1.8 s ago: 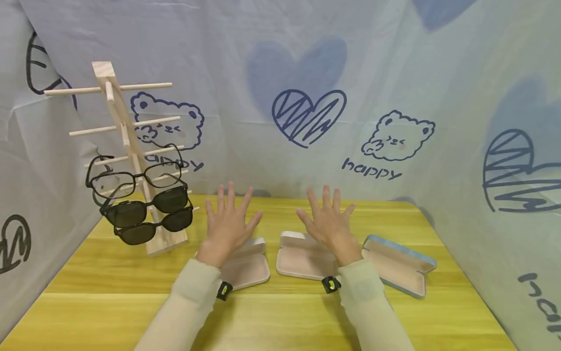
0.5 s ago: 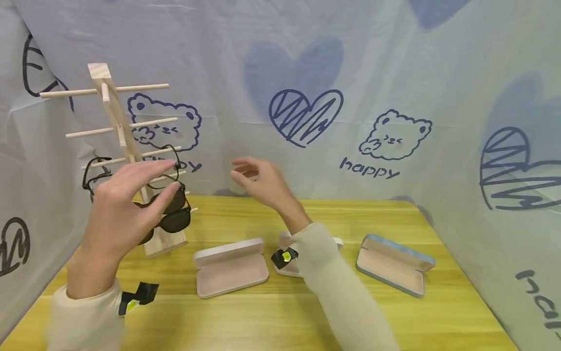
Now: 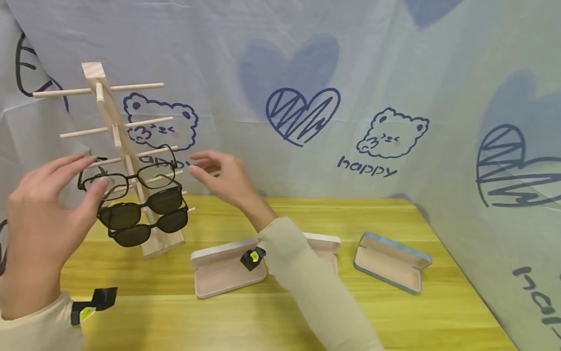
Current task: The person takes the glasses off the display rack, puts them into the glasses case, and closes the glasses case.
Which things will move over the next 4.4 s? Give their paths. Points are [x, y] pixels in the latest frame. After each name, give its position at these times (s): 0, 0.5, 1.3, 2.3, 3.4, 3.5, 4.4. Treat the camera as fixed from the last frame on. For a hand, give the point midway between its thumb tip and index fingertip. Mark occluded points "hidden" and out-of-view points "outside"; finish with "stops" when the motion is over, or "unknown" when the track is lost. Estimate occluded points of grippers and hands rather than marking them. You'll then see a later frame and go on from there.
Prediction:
black-framed clear-lens glasses: [131, 178] [133, 179] [129, 176] [170, 174] [231, 200] [234, 203] [247, 218]
left hand: [109, 167] [90, 172] [85, 178] [122, 175] [197, 202] [201, 205] [217, 215]
right hand: [193, 164] [177, 162] [175, 160] [212, 157] [264, 184] [266, 187] [275, 200]

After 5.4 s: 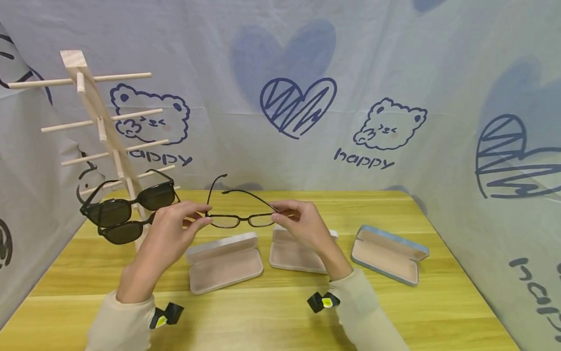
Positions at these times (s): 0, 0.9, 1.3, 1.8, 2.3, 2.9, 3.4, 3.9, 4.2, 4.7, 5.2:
black-framed clear-lens glasses: [244, 218] [246, 219] [248, 220] [246, 223] [245, 223] [244, 223] [243, 226] [241, 235] [238, 241] [231, 250] [229, 259]
left hand: [213, 213] [215, 212] [216, 211] [216, 213] [217, 214] [217, 217] [217, 223] [214, 235] [211, 240] [207, 252] [205, 260]
right hand: [270, 209] [269, 210] [270, 211] [269, 213] [268, 213] [268, 212] [268, 214] [265, 223] [263, 227] [257, 237] [255, 245]

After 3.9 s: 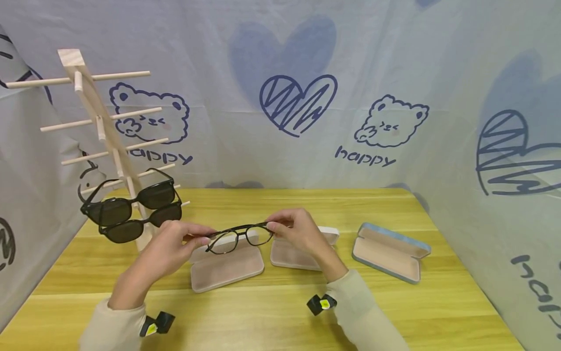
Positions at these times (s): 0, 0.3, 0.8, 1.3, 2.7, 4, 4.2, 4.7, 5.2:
black-framed clear-lens glasses: [241, 234] [238, 240] [231, 248] [229, 258] [226, 264] stops
left hand: [214, 234] [212, 239] [207, 251] [206, 259] [204, 261] [204, 263] [204, 263] [193, 263] [199, 239]
right hand: [266, 222] [264, 226] [258, 236] [255, 244] [252, 249] [253, 252] [254, 253] [259, 245] [254, 230]

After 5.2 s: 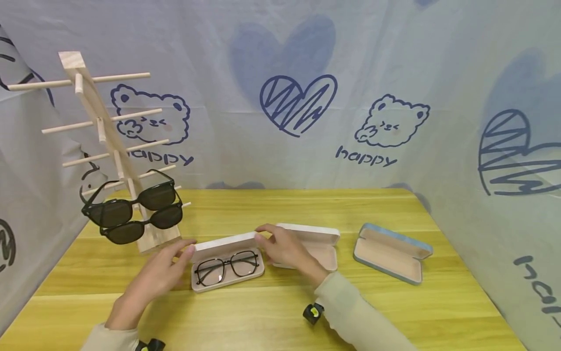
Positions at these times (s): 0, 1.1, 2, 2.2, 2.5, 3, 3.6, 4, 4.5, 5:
left hand: [200, 240] [203, 245] [204, 249] [203, 252] [203, 257] [203, 263] stops
right hand: [254, 230] [251, 233] [252, 237] [253, 239] [254, 245] [256, 250] [257, 256] stops

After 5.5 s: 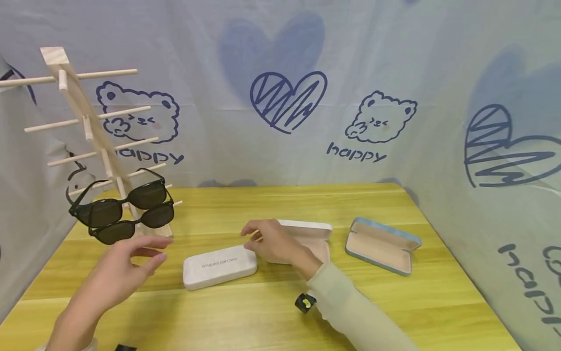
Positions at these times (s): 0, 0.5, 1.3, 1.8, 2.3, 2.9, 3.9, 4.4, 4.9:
black sunglasses: [124, 204] [124, 204] [124, 204] [124, 204] [126, 200] [143, 207] [202, 221] [225, 230] [241, 237]
left hand: [176, 246] [120, 213] [75, 199] [81, 202] [86, 199] [97, 208] [168, 207] [194, 218] [211, 225]
right hand: [243, 237] [220, 206] [169, 182] [169, 182] [168, 176] [184, 182] [235, 200] [253, 210] [266, 217]

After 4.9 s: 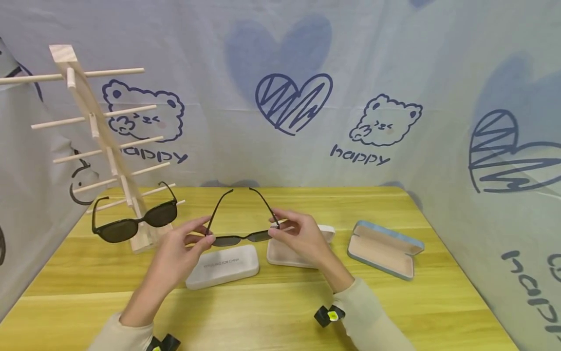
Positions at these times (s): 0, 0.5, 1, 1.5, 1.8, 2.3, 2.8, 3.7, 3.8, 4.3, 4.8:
black sunglasses: [244, 238] [251, 245] [257, 248] stops
left hand: [214, 225] [223, 230] [228, 233] [229, 233] [229, 234] [226, 233] [226, 234] [227, 233] [228, 233] [232, 240] [235, 242]
right hand: [269, 218] [276, 226] [280, 228] [280, 230] [280, 231] [277, 232] [274, 233] [273, 239] stops

